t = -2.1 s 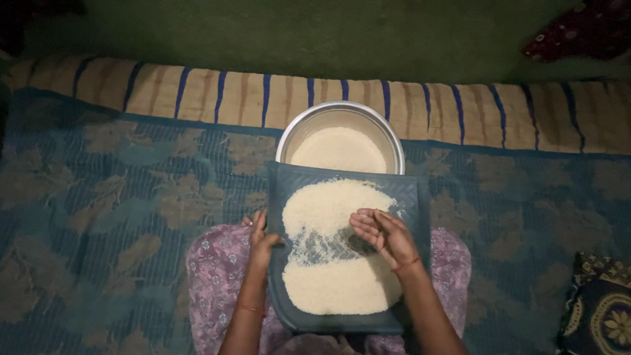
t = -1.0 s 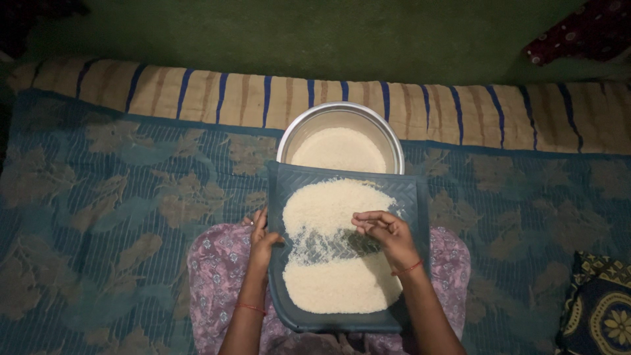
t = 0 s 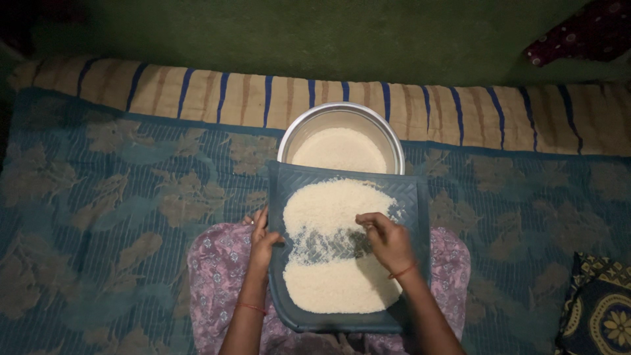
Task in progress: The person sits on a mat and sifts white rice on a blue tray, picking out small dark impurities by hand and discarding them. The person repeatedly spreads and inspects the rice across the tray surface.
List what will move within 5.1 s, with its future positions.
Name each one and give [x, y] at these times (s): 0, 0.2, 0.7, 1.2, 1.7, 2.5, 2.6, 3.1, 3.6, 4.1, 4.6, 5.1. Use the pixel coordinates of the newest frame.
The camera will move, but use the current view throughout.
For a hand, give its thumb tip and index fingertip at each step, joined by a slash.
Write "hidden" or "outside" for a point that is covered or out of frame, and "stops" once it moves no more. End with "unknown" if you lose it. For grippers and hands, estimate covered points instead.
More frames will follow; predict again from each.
blue winnowing tray with rice: [348, 247] [348, 245] [349, 247] [347, 249] [351, 231] [354, 246] [352, 242] [350, 229] [345, 233] [347, 235] [349, 237] [345, 232]
left hand: [277, 234]/[271, 204] [278, 233]/[271, 204] [278, 234]/[271, 207] [274, 232]/[268, 206] [274, 215]/[264, 194] [283, 214]/[274, 198] [279, 213]/[271, 196] [277, 210]/[269, 197] [276, 211]/[267, 199] [278, 213]/[270, 199] [279, 215]/[265, 201] [272, 228]/[261, 211]
right hand: [371, 227]/[362, 216] [373, 224]/[365, 209] [417, 173]/[421, 156] [419, 241]/[430, 236] [435, 235]/[445, 234] [432, 235]/[443, 228] [436, 232]/[448, 226] [434, 222]/[446, 212] [425, 223]/[434, 218] [423, 231]/[430, 224] stops

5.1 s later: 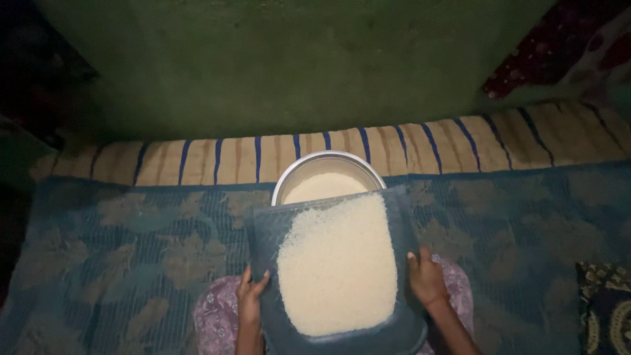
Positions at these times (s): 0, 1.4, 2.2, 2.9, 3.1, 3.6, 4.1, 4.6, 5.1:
blue winnowing tray with rice: [337, 273] [337, 284] stops
right hand: [411, 256]/[420, 253] [322, 270]/[303, 260] [345, 278]/[325, 270] [362, 282]/[351, 280] [366, 255]/[357, 247] [336, 249]/[337, 245] [360, 257]/[349, 253] [355, 263]/[346, 262] [354, 266]/[348, 262]

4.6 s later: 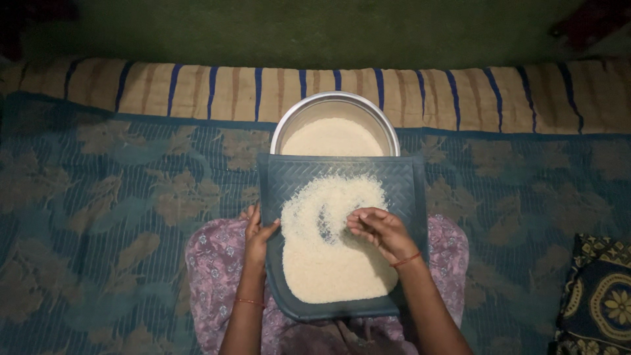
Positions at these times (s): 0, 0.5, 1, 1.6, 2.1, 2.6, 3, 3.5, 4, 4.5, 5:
right hand: [365, 215]/[355, 213] [363, 218]/[357, 213] [366, 229]/[361, 220] [407, 177]/[409, 175] [321, 222]/[309, 211] [301, 264]/[292, 257] [348, 221]/[344, 209] [322, 249]/[311, 245] [350, 251]/[338, 247] [333, 223]/[322, 206] [318, 219]/[311, 206]

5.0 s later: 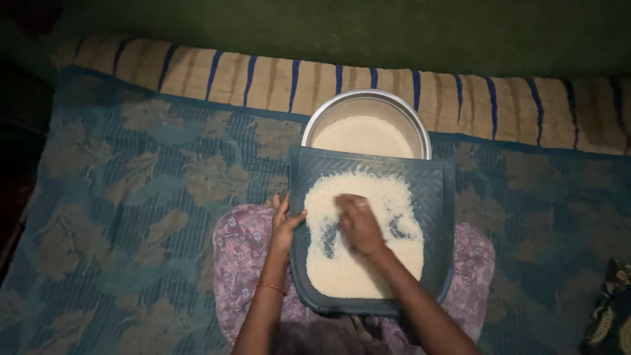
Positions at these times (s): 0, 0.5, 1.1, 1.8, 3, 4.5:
right hand: [343, 216]/[337, 202] [373, 214]/[367, 206] [389, 208]/[385, 201] [341, 235]/[336, 229] [373, 249]/[367, 247] [378, 256]/[366, 254]

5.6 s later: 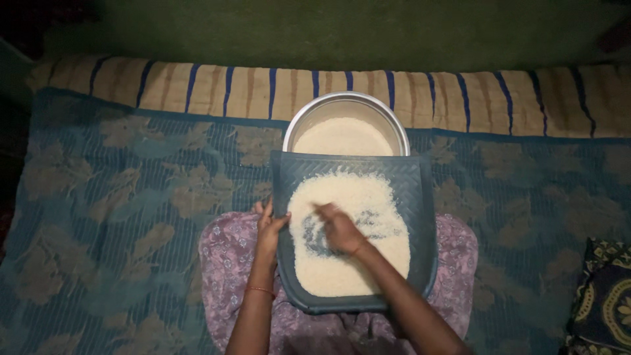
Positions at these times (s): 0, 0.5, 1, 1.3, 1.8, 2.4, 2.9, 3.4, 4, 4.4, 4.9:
right hand: [328, 222]/[311, 211] [366, 253]/[355, 253] [399, 237]/[393, 236] [381, 232]/[373, 226] [351, 194]/[351, 191] [372, 199]/[357, 197] [378, 210]/[371, 210] [393, 246]/[389, 245] [402, 243]/[399, 244] [399, 216]/[395, 214] [371, 232]/[358, 226]

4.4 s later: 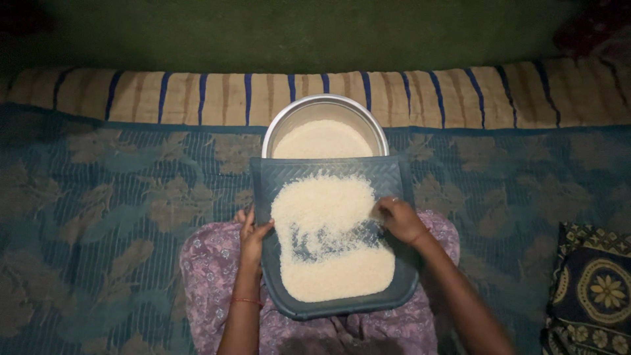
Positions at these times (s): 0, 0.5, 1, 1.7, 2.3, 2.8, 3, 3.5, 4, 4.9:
right hand: [378, 215]/[374, 214] [352, 233]/[338, 228] [355, 260]/[353, 261] [352, 212]/[352, 208] [367, 211]/[357, 210] [367, 216]/[355, 212] [368, 213]/[356, 213] [365, 213]/[356, 213] [366, 218]/[356, 213] [361, 220]/[355, 214]

